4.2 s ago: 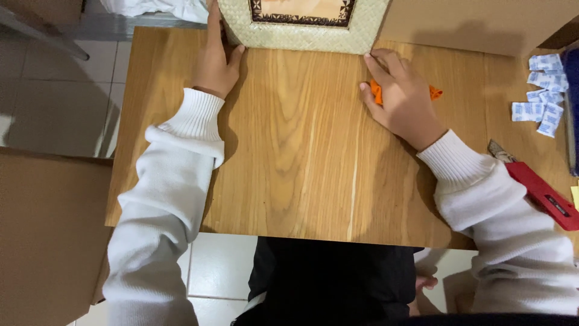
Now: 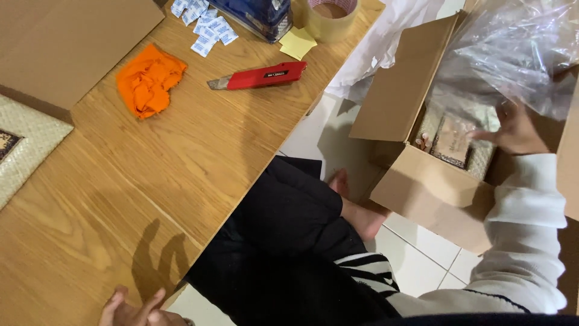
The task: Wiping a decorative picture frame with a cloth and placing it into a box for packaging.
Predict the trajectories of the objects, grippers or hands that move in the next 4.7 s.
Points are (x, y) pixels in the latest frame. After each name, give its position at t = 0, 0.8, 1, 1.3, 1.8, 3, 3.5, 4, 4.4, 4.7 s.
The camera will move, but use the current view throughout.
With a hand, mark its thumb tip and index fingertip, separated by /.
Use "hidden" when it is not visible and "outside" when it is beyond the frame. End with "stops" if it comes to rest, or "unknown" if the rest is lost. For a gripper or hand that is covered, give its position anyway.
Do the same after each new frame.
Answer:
woven picture frame with pink shell flowers: (455, 139) (455, 139) (455, 139) (455, 139) (454, 138) hidden (339, 118) (146, 187) (117, 193) (121, 192)
clear plastic wrap: (507, 59) (512, 45) (512, 44) (506, 62) (506, 62) (506, 62) (506, 62) (506, 62) (506, 62) hidden
left hand: (148, 320)/(157, 296) (155, 294)/(165, 282) (155, 293)/(165, 284) (157, 294)/(164, 280) (159, 290)/(166, 280) (159, 286)/(166, 275) (167, 297)/(137, 261) (82, 222)/(97, 207) outside/(48, 173) (8, 177)/(53, 164)

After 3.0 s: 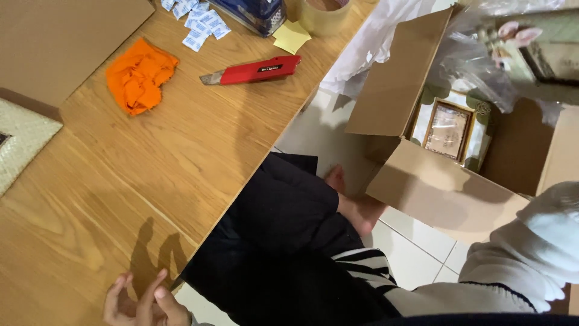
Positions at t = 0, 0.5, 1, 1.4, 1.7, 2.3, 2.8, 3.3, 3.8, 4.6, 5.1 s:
orange cloth: (139, 76) (139, 76) (139, 76) (139, 76) (139, 76) (68, 95) (39, 172) (58, 116) (17, 145) outside (20, 191)
woven picture frame with pink shell flowers: hidden (335, 115) (140, 187) (111, 195) (115, 193) (100, 202) (95, 218) (70, 206) (90, 198) (91, 204) (108, 195)
left hand: (156, 287)/(163, 275) (164, 297)/(133, 262) (76, 224)/(91, 208) outside/(39, 175) outside/(45, 166) (5, 207)/(34, 165) (24, 242)/outside outside (38, 231)/outside (77, 241)/(19, 219) (99, 238)/(35, 214)

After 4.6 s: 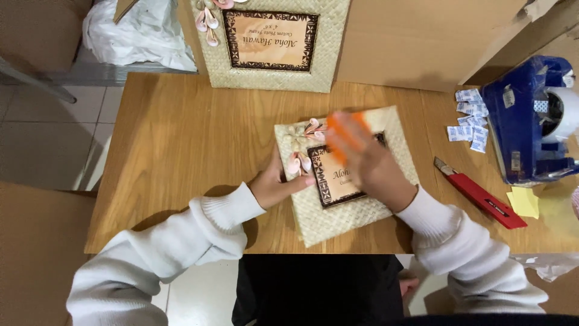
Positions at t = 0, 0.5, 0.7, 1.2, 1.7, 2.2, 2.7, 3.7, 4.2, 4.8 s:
orange cloth: (345, 135) (347, 134) (329, 161) (323, 163) (332, 153) (324, 193) (395, 183) (371, 154) (329, 162) (367, 127)
woven picture frame with pink shell flowers: (348, 172) (344, 170) (349, 171) (357, 172) (350, 164) (344, 167) (332, 158) (333, 144) (348, 147) (331, 140)
left hand: (313, 179)/(301, 132) (312, 185)/(293, 130) (316, 192)/(301, 133) (315, 196)/(305, 136) (309, 171)/(295, 122) (293, 145)/(287, 119) (278, 130)/(271, 104) (285, 137)/(264, 105) (303, 149)/(282, 105) (283, 132)/(268, 109)
right hand: (348, 149)/(330, 130) (350, 153)/(337, 134) (336, 171)/(317, 162) (336, 172)/(310, 162) (342, 159)/(329, 142) (343, 189)/(313, 192) (394, 169)/(380, 173) (373, 153)/(366, 156) (344, 166)/(316, 160) (371, 144)/(362, 124)

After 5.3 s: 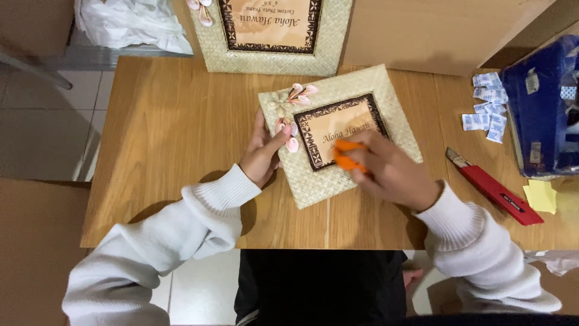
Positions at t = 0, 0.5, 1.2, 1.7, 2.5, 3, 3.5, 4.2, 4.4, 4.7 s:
orange cloth: (349, 155) (400, 102) (358, 151) (332, 168) (344, 142) (314, 184) (314, 185) (318, 163) (325, 176) (344, 163)
woven picture frame with pink shell flowers: (341, 132) (351, 150) (346, 144) (353, 143) (379, 164) (389, 167) (356, 138) (343, 117) (340, 118) (337, 117)
left hand: (287, 126)/(271, 98) (312, 167)/(281, 115) (304, 157)/(277, 108) (305, 145)/(283, 105) (294, 135)/(315, 126) (280, 129)/(320, 124) (292, 126)/(290, 111) (289, 123)/(280, 106) (281, 120)/(273, 106) (277, 120)/(267, 104)
right hand: (349, 170)/(343, 158) (392, 112)/(393, 97) (358, 161)/(348, 145) (339, 181)/(318, 168) (352, 160)/(334, 135) (315, 194)/(309, 184) (318, 203)/(315, 203) (329, 178)/(313, 179) (335, 188)/(318, 194) (363, 176)/(334, 187)

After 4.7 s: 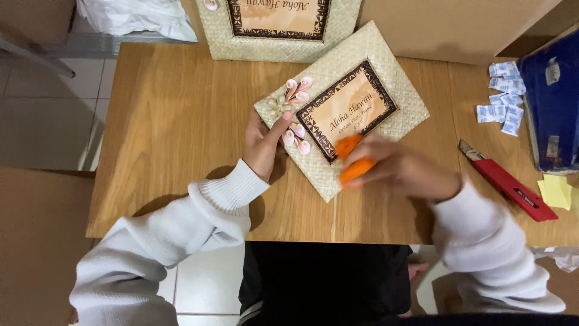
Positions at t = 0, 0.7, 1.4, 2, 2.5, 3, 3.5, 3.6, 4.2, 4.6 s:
orange cloth: (354, 158) (343, 180) (397, 112) (397, 110) (389, 157) (399, 123) (429, 114) (433, 111) (354, 158) (361, 151)
woven picture frame with pink shell flowers: (346, 110) (344, 111) (343, 114) (338, 126) (342, 151) (341, 137) (351, 162) (352, 164) (375, 185) (373, 184)
left hand: (284, 113)/(274, 96) (286, 111)/(276, 97) (287, 111)/(274, 96) (284, 120)/(272, 98) (285, 126)/(280, 101) (292, 120)/(279, 100) (303, 138)/(290, 112) (302, 137)/(291, 112) (324, 152)/(325, 122) (321, 150)/(320, 119)
right hand: (373, 171)/(343, 184) (341, 186)/(328, 177) (395, 113)/(397, 100) (397, 117)/(396, 103) (385, 150)/(371, 141) (396, 126)/(397, 113) (430, 113)/(428, 92) (442, 113)/(434, 95) (361, 152)/(341, 121) (356, 146)/(348, 117)

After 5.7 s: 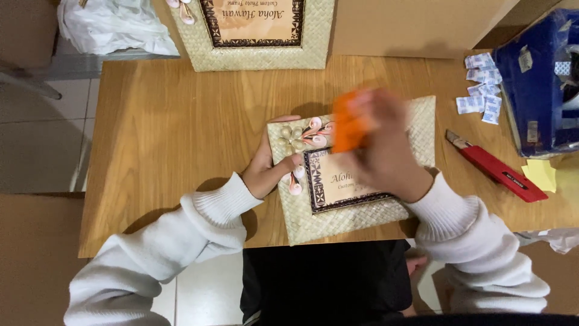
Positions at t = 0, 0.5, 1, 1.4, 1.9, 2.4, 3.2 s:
orange cloth: (351, 120) (380, 106) (421, 94) (448, 92) (329, 131) (343, 113) (359, 138)
woven picture frame with pink shell flowers: (353, 172) (347, 171) (354, 174) (341, 166) (324, 141) (330, 133) (318, 132)
left hand: (300, 155)/(295, 121) (294, 146)/(291, 116) (297, 149)/(296, 116) (284, 144)/(279, 111) (267, 125)/(252, 102) (280, 131)/(260, 101) (266, 123)/(252, 98)
right hand: (349, 146)/(351, 119) (374, 105)/(380, 105) (428, 78)/(419, 101) (440, 83)/(442, 76) (342, 163)/(309, 153) (339, 143)/(318, 121) (372, 154)/(359, 154)

